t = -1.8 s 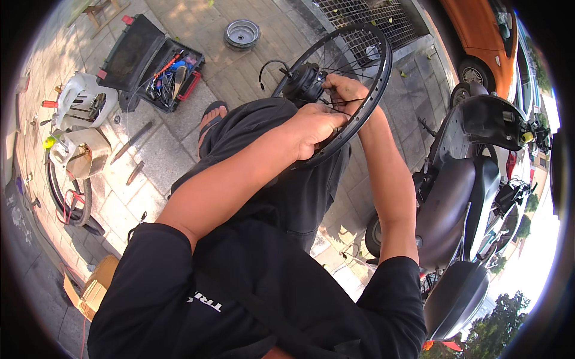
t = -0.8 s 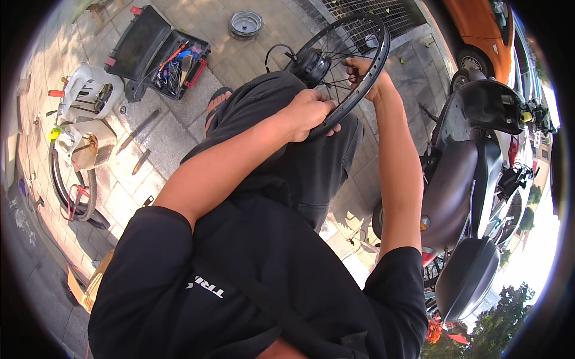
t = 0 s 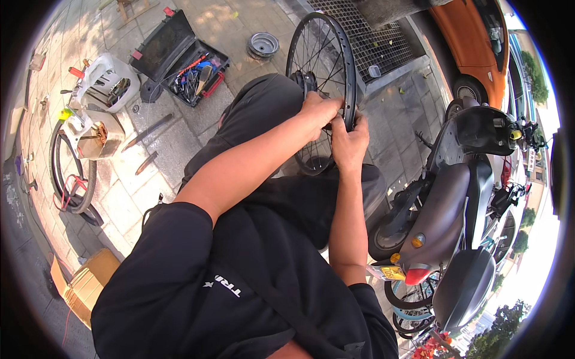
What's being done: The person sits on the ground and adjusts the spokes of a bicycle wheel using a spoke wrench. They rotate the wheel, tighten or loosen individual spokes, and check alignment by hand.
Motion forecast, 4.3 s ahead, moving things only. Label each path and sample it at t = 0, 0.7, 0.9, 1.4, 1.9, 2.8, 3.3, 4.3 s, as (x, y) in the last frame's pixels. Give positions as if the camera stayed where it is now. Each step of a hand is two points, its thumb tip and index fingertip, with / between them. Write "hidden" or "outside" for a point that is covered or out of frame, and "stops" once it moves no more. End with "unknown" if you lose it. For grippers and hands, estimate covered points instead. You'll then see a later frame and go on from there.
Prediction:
black bicycle wheel with hub motor: (321, 90) (319, 85) (322, 87) (325, 88) (324, 89) (324, 88) (313, 86) (317, 69)
left hand: (345, 101)/(340, 110) (353, 115)/(352, 107) (364, 121)/(357, 111) (371, 122)/(361, 114) (373, 121)/(354, 118) (373, 127)/(363, 115) (362, 119)/(361, 108) (314, 98)/(301, 80)
right hand: (338, 117)/(349, 112) (352, 116)/(356, 116) (355, 119)/(360, 120) (467, 293)/(481, 265) outside (382, 131)/(394, 120) (368, 112)/(366, 107) (321, 115)/(322, 105)

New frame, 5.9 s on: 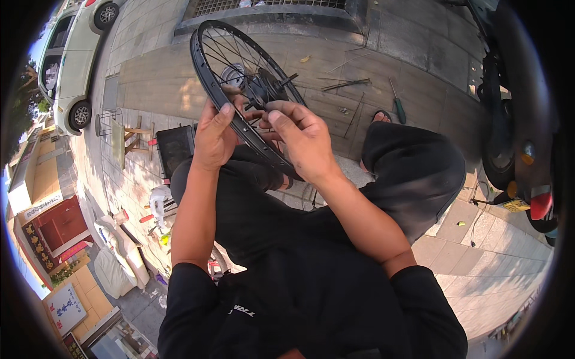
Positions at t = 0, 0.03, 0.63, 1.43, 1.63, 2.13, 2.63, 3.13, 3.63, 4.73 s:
black bicycle wheel with hub motor: (252, 94) (249, 97) (246, 69) (258, 79) (273, 87) (270, 89) (270, 88) (265, 88) (267, 90) (283, 78)
small metal spoke nipple: hidden hidden (348, 114) (337, 49) (329, 21) (297, 85) (294, 86) (290, 86) (290, 87) (304, 87)
left hand: (232, 106)/(237, 89) (231, 105)/(236, 88) (247, 124)/(247, 100) (293, 132)/(288, 95) (308, 128)/(301, 86) (301, 111)/(294, 78) (314, 112)/(311, 70) (315, 114)/(310, 76) (316, 114)/(307, 80) (309, 90)/(311, 87)
right hand: (275, 113)/(268, 107) (297, 100)/(291, 98) (352, 113)/(357, 115) (346, 72)/(350, 77) (332, 26)/(339, 29) (305, 90)/(307, 77) (309, 88)/(305, 78) (307, 89)/(303, 80) (303, 86)/(303, 80) (323, 83)/(322, 66)

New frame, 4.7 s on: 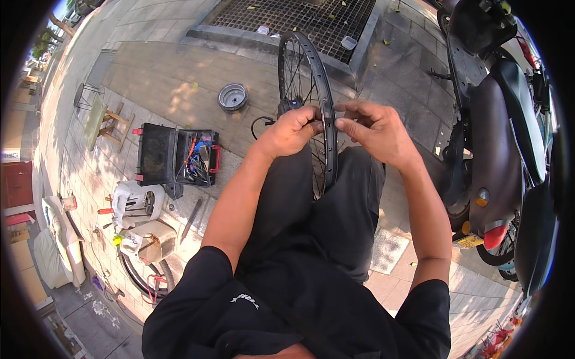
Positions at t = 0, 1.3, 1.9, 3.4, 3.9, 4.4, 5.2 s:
green-handled screwdriver: hidden (410, 141) (372, 86) (332, 72) (328, 78) (370, 95) (373, 135)
left hand: (320, 125)/(322, 123) (346, 128)/(349, 121) (349, 123)/(351, 115) (355, 114)/(358, 105) (349, 118)/(352, 110) (347, 121)/(349, 112) (334, 121)/(336, 113)
right hand: (344, 121)/(343, 109) (435, 151)/(432, 156) (432, 109)/(413, 95) (389, 83)/(379, 79) (387, 87)/(371, 81) (437, 110)/(416, 101) (427, 130)/(440, 115)

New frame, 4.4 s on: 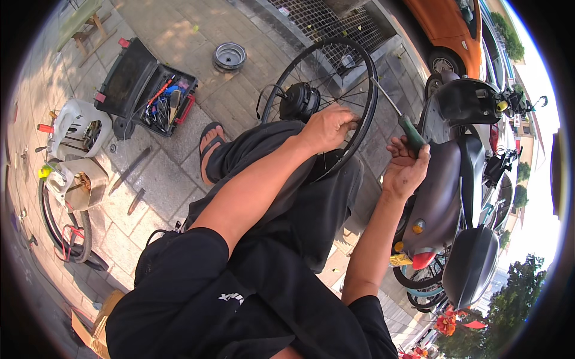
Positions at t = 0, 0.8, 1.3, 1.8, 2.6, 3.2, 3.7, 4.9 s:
green-handled screwdriver: (402, 119) (404, 147) (408, 139) (408, 138) (401, 134) (405, 122) (405, 122) (412, 122)
left hand: (352, 127)/(357, 121) (342, 121)/(347, 117) (338, 117)/(341, 110) (336, 116)/(340, 110) (337, 116)/(344, 114) (336, 115)/(350, 108) (337, 113)/(354, 108) (339, 111)/(354, 107)
right hand: (428, 149)/(414, 136) (428, 158)/(433, 153) (421, 144)/(433, 140) (421, 142)/(431, 139) (421, 138)/(428, 135) (427, 118)/(434, 117) (428, 119)/(436, 118) (433, 120)/(441, 116)

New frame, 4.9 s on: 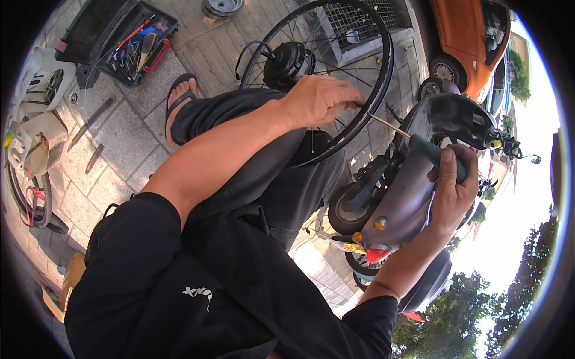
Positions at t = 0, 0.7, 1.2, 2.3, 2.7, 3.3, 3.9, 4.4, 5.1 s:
left hand: (339, 99)/(358, 100) (347, 104)/(350, 100) (347, 104)/(350, 100) (345, 99)/(349, 94) (346, 100)/(349, 94) (348, 103)/(350, 96) (349, 103)/(353, 97) (347, 102)/(354, 91) (350, 107)/(356, 96)
right hand: (442, 155)/(449, 150) (433, 171)/(448, 154) (438, 159)/(447, 147) (440, 161)/(456, 140) (441, 164)/(458, 141) (437, 165)/(453, 147) (437, 170)/(459, 152) (435, 164)/(453, 149) (434, 167)/(454, 151)

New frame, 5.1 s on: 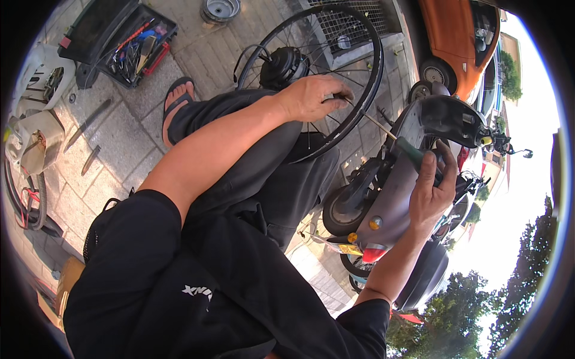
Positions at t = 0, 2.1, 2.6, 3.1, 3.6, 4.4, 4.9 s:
black bicycle wheel with hub motor: (310, 81) (322, 83) (310, 66) (317, 39) (323, 38) (302, 35) (309, 36)
green-handled screwdriver: (403, 145) (428, 166) (309, 140) (271, 128) stops
thin black spoke: hidden hidden hidden (273, 97) (270, 99) (303, 76) (305, 68)
left hand: (344, 106)/(349, 96) (343, 114)/(335, 86) (330, 50)/(321, 41) (322, 16)/outside (335, 14)/outside outside (323, 4)/outside
right hand: (426, 159)/(445, 144) (435, 159)/(433, 154) (303, 144)/(301, 140) (272, 119)/(272, 116) (285, 114)/(285, 112) (322, 96)/(321, 91) (323, 88)/(324, 84)

